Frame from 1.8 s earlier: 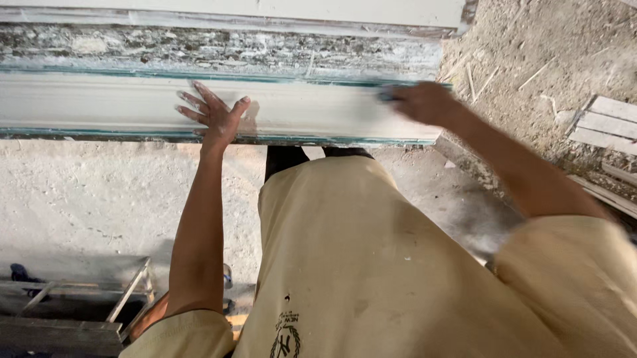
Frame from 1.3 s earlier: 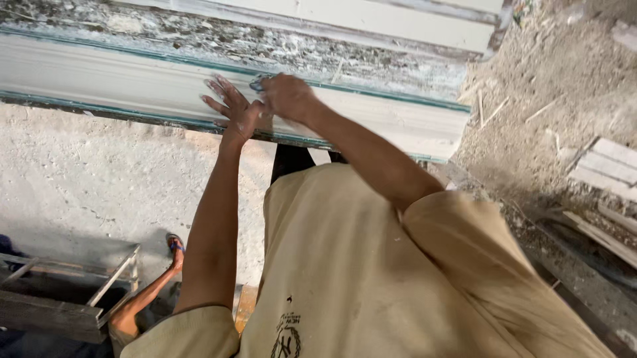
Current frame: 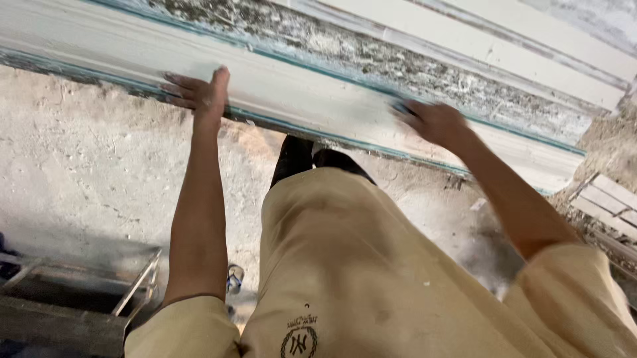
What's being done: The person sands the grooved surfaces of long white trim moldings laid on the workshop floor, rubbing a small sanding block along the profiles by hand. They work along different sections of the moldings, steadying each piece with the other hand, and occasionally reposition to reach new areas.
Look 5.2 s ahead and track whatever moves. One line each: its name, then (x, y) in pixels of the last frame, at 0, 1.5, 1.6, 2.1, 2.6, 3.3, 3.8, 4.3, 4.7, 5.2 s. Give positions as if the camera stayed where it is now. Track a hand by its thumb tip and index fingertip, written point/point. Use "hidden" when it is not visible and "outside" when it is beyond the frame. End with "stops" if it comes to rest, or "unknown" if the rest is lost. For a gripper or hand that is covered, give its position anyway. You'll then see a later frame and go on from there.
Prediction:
small metal scraper: (400, 106) (257, 62) (194, 45) outside (201, 64) (79, 25) (278, 74) outside outside outside
left hand: (224, 66)/(168, 77) (51, 53)/(9, 31) (54, 58)/(7, 29) outside (5, 37)/outside outside outside outside outside outside
right hand: (397, 118)/(401, 101) (258, 75)/(267, 62) (191, 55)/(200, 45) outside (194, 74)/(211, 60) (96, 36)/(101, 32) (268, 83)/(280, 68) outside outside outside

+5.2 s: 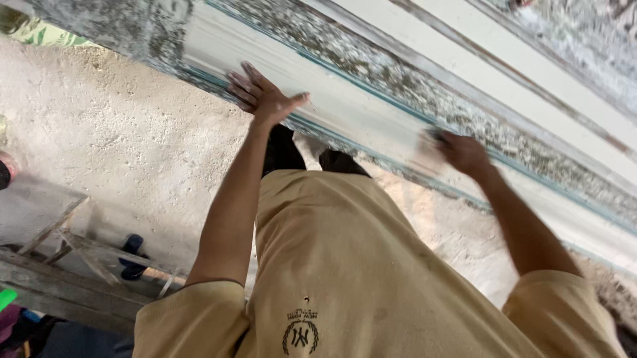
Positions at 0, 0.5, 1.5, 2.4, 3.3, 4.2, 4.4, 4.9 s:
small metal scraper: (434, 136) (221, 24) (191, 16) (200, 1) (275, 51) outside outside outside
left hand: (309, 94)/(241, 64) (291, 104)/(246, 54) (242, 90)/(203, 38) (227, 86)/(196, 49) (141, 7)/outside outside outside outside
right hand: (434, 144)/(437, 133) (226, 34)/(228, 22) (203, 25)/(205, 14) (223, 19)/(222, 7) (286, 65)/(281, 49) outside outside (1, 43)/(18, 45)

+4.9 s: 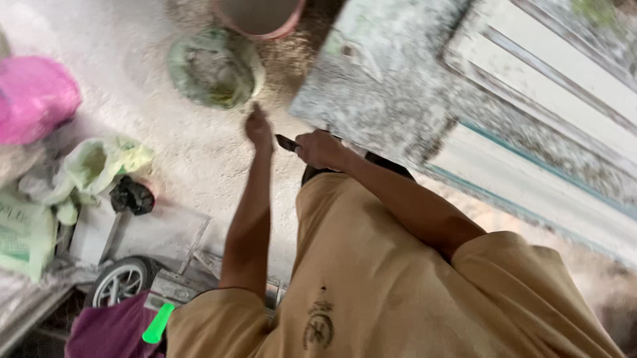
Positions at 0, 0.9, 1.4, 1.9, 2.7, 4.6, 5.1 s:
small metal scraper: (289, 144) (443, 128) (428, 123) (466, 181) (533, 197) outside outside
left hand: (255, 95)/(261, 101) (440, 127)/(444, 115) (409, 117)/(407, 108) (295, 137)/(276, 130) (413, 125)/(410, 110) outside outside
right hand: (299, 149)/(304, 146) (458, 141)/(457, 134) (432, 132)/(423, 125) (486, 171)/(473, 163) (589, 192)/(574, 187) outside outside

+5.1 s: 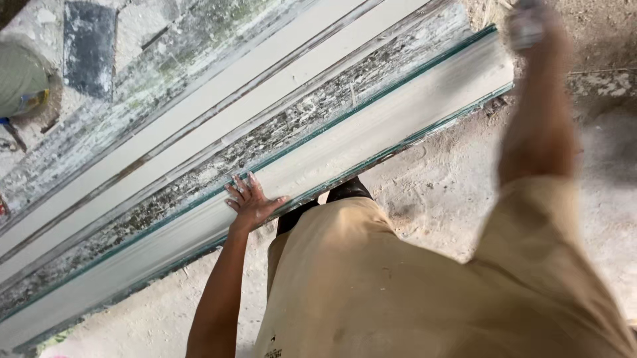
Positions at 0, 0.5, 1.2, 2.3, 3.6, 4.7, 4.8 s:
small metal scraper: (525, 25) (383, 103) (389, 92) (413, 169) (435, 137) (484, 109) (427, 136)
left hand: (292, 197)/(250, 169) (292, 194)/(250, 168) (292, 195)/(254, 168) (293, 196)/(255, 165) (362, 194)/(339, 135) (360, 187)/(338, 134) (360, 186)/(339, 133)
right hand: (514, 19)/outside (349, 110)/(333, 109) (403, 100)/(384, 93) (415, 150)/(409, 153) (467, 103)/(450, 111) (504, 76)/(490, 83) (458, 104)/(446, 114)

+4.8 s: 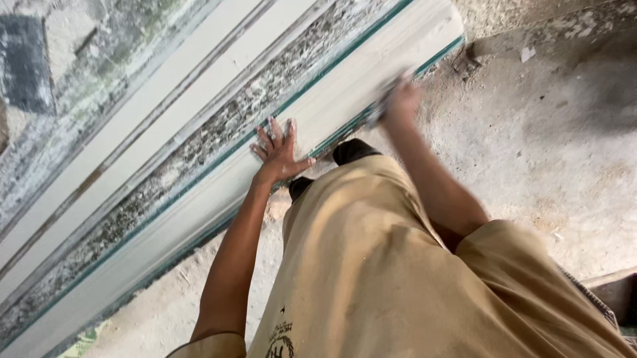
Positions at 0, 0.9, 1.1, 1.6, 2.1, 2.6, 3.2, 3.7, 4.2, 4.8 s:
small metal scraper: (386, 99) (439, 62) (391, 97) (340, 131) (267, 182) (273, 175) (239, 197) (106, 302) (209, 214) (51, 338)
left hand: (324, 162)/(295, 110) (320, 155)/(296, 114) (317, 142)/(297, 112) (205, 180)/(172, 195) (197, 203)/(180, 205) (185, 226)/(174, 223) (168, 245)/(162, 240) (100, 306)/(105, 298) (109, 298)/(107, 292) (55, 344)/(60, 337)
right hand: (411, 60)/(403, 74) (435, 72)/(425, 57) (389, 104)/(377, 92) (344, 142)/(329, 138) (277, 193)/(281, 189) (276, 185)/(274, 169) (240, 206)/(246, 194) (104, 315)/(112, 300) (206, 226)/(213, 207) (49, 347)/(62, 334)

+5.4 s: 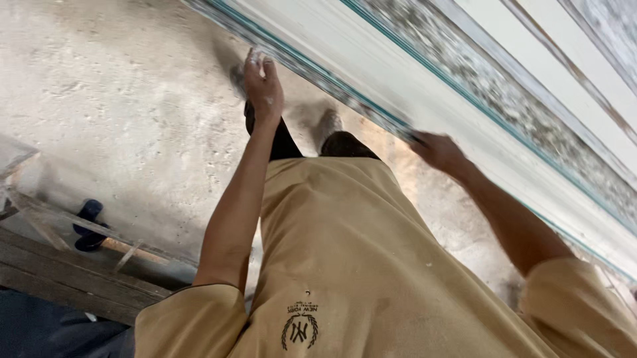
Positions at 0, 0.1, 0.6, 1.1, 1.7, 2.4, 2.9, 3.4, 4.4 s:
small metal scraper: (408, 136) (354, 100) outside outside outside (232, 17) (225, 11) outside outside
left hand: (266, 49)/(253, 35) (245, 29)/(230, 15) outside outside outside outside outside outside outside
right hand: (407, 142)/(407, 130) (351, 103)/(356, 105) outside outside outside (245, 27)/(253, 24) (231, 21)/(227, 8) outside outside

